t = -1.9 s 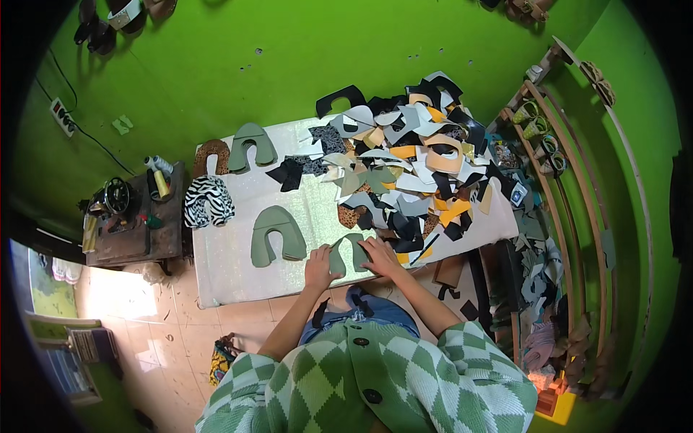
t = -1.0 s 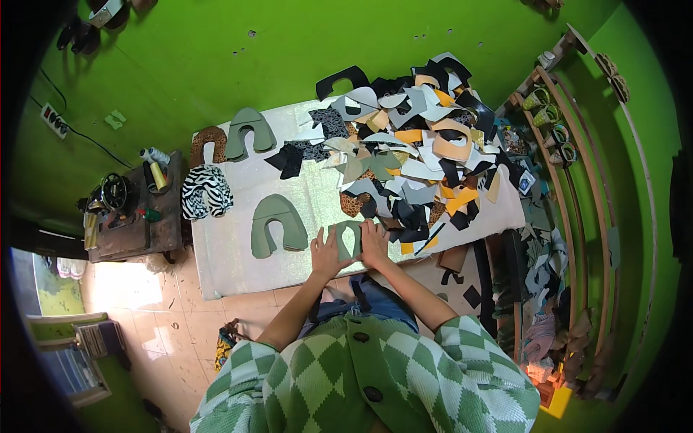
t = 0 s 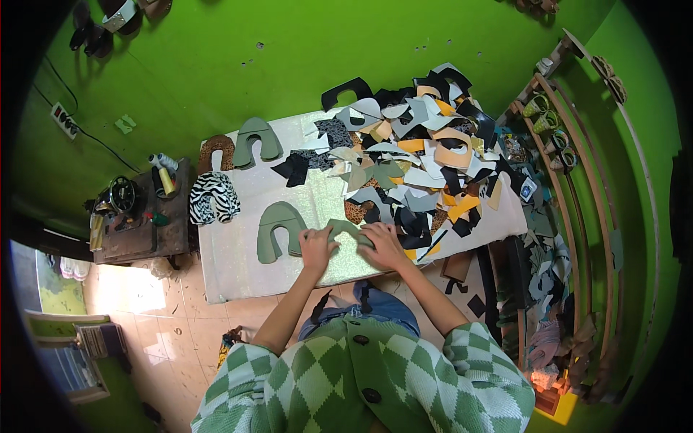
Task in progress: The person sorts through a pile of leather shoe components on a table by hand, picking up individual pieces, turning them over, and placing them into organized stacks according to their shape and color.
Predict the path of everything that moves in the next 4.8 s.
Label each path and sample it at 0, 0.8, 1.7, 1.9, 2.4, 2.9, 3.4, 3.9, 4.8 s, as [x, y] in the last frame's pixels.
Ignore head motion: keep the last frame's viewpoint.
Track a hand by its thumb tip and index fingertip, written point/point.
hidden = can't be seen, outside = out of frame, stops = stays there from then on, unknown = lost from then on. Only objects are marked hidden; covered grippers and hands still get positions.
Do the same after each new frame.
green leather toe cap: [389, 173] [389, 173] [389, 173] [387, 166] [348, 213] [344, 225] stops
left hand: [337, 243]/[331, 229] [329, 270]/[332, 235] [329, 256]/[320, 238] [331, 249]/[322, 232] [340, 217]/[329, 206] [333, 228]/[328, 223] [331, 231]/[324, 224] [330, 232]/[325, 225] [337, 255]/[332, 236]
right hand: [361, 250]/[362, 235] [367, 260]/[362, 238] [393, 167]/[387, 162] [396, 159]/[395, 157] [361, 216]/[361, 214] [358, 231]/[362, 225] [359, 232]/[366, 231] [359, 233]/[366, 232] [361, 240]/[358, 231]

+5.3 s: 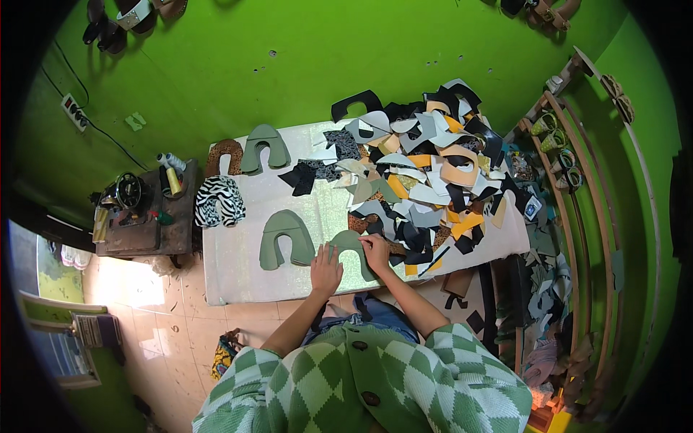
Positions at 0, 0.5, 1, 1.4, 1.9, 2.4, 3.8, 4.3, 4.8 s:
green U-shaped leather piece: [349, 249] [349, 248] [350, 248] [350, 248] [347, 250] [348, 250] [351, 250] [305, 239] [292, 236]
green leather toe cap: [346, 238] [346, 237] [346, 236] [346, 236] [346, 237] [347, 237] [349, 236] [303, 225] [290, 221]
left hand: [341, 265]/[335, 246] [342, 267]/[333, 246] [342, 264]/[332, 244] [343, 265]/[332, 244] [345, 267]/[339, 246] [344, 266]/[339, 245] [336, 244]/[329, 243] [287, 236]/[284, 234] [275, 232]/[271, 231]
right hand: [363, 242]/[361, 239] [361, 237]/[361, 235] [361, 239]/[364, 237] [364, 242]/[364, 238] [353, 259]/[348, 243] [362, 257]/[356, 244] [360, 243]/[366, 241] [320, 230]/[322, 229] [305, 228]/[310, 227]

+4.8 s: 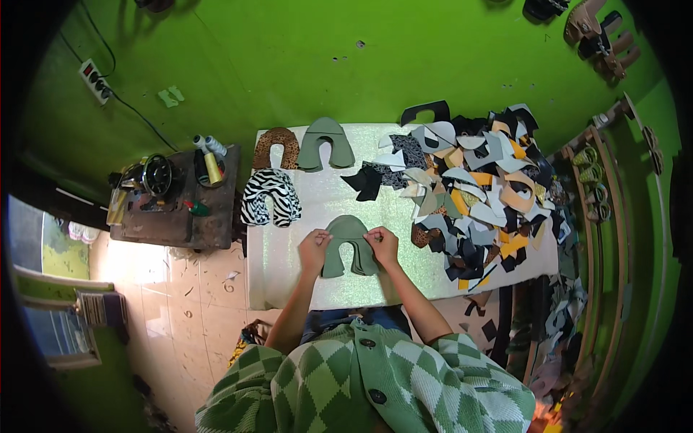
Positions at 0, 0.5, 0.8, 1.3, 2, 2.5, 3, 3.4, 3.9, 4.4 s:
green half-moon leather piece: hidden hidden hidden hidden hidden hidden [426, 203] [428, 205] [405, 186] [393, 203]
left hand: [330, 236]/[326, 235] [328, 236]/[324, 234] [328, 237]/[324, 234] [339, 252]/[337, 230] [342, 260]/[340, 235] [338, 253]/[337, 231] [364, 237]/[368, 222] [421, 224]/[415, 206] [394, 190]/[390, 186] [385, 213]/[378, 204]
right hand: [365, 235]/[369, 234] [361, 236]/[368, 237] [361, 236]/[368, 237] [359, 245]/[354, 228] [353, 254]/[349, 234] [358, 245]/[352, 227] [465, 199]/[468, 179] [449, 225]/[458, 190] [472, 187]/[473, 188] [495, 171]/[494, 175]

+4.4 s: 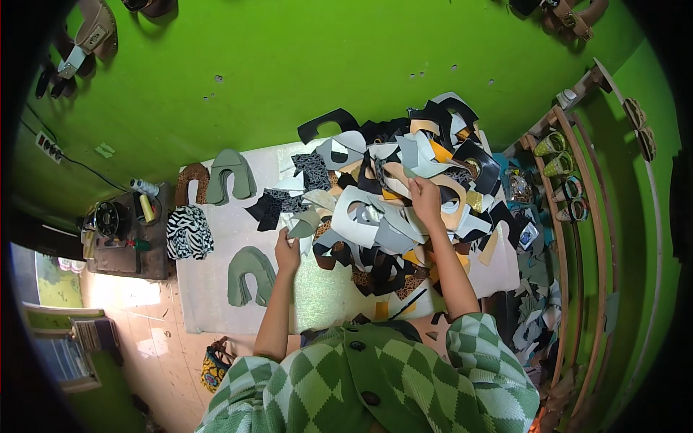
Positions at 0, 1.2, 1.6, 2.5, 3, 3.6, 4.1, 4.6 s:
bunch of yellow, white, tan and black leather pieces: [433, 173] [456, 142] [480, 95] [424, 133] [424, 133] hidden hidden hidden
bunch of green and white leather pieces: hidden hidden hidden [435, 169] [438, 160] [428, 154] [414, 166] hidden
bunch of pale grey leather pieces: [368, 220] [368, 220] [368, 220] [368, 220] [368, 220] [368, 220] [375, 222] [380, 198]
left hand: [296, 238]/[289, 229] [355, 242]/[335, 219] [341, 239]/[328, 224] [349, 230]/[343, 217] [333, 234]/[327, 221] [353, 220]/[351, 204] [355, 264]/[344, 234] [329, 230]/[327, 220]
right hand: [409, 182]/[411, 186] [483, 147]/[482, 129] [494, 92]/[503, 78] [452, 192]/[449, 188] [450, 189]/[452, 189] [442, 135]/[444, 133] [424, 232]/[415, 192] [421, 180]/[414, 170]

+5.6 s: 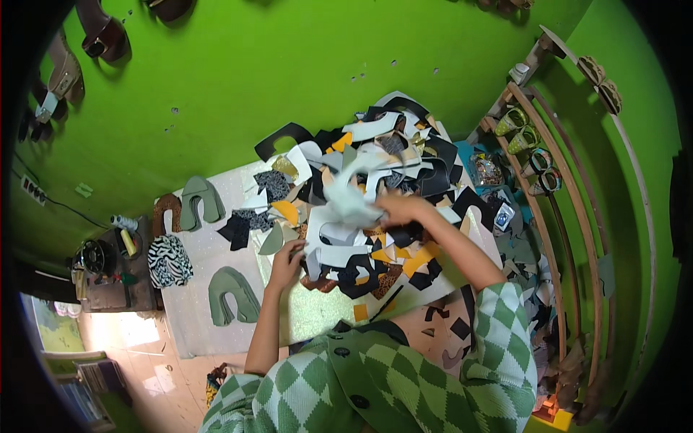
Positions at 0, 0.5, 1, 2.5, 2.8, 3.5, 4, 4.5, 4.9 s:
bunch of pale grey leather pieces: [352, 197] [364, 194] [353, 240] hidden hidden hidden hidden hidden hidden
bunch of black and patterned leather pieces: hidden hidden hidden [370, 202] [355, 188] [439, 94] [432, 71] [408, 140] [415, 150]
left hand: [302, 255]/[304, 243] [307, 243]/[306, 228] [325, 258]/[315, 235] [294, 233]/[292, 220] [283, 219]/[297, 218] [295, 229]/[291, 220] [316, 235]/[302, 214] [291, 231]/[285, 214] [316, 227]/[303, 214]
right hand: [384, 219]/[372, 203] [376, 174]/[380, 148] [407, 179]/[407, 177] [354, 245]/[329, 224] [381, 219]/[363, 198] [457, 99]/[457, 103] [452, 70]/[453, 84] [418, 137]/[414, 131] [398, 210]/[390, 195]

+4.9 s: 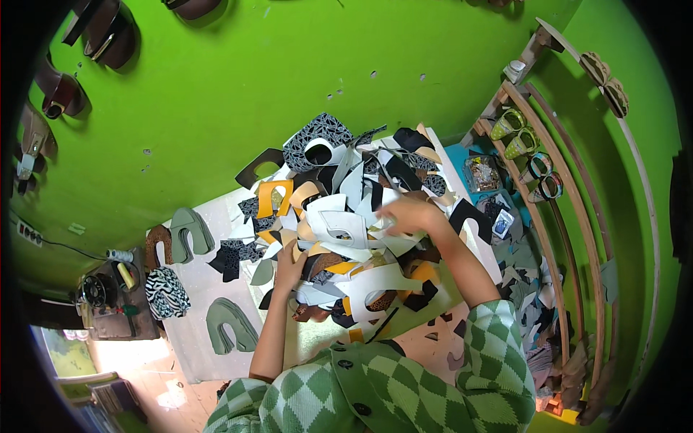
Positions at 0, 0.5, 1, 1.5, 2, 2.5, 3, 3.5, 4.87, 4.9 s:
bunch of brown and patterned leather pieces: hidden hidden hidden [318, 266] [318, 266] [318, 266] [307, 244] [356, 142] [322, 157] [322, 157]
left hand: [306, 253]/[293, 239] [293, 268]/[271, 257] [306, 282]/[286, 264] [307, 310]/[285, 284] [298, 300]/[285, 286] [286, 302]/[273, 290] [288, 312]/[281, 301] [279, 313]/[275, 304] [271, 241]/[274, 233] [274, 231]/[277, 223]
right hand: [389, 235]/[380, 217] [367, 204]/[368, 203] [401, 196]/[403, 196] [375, 221]/[359, 202] [372, 198]/[374, 190] [333, 288]/[308, 248] [332, 244]/[313, 230] [381, 137]/[356, 104] [360, 219]/[358, 206] [365, 209]/[362, 196]

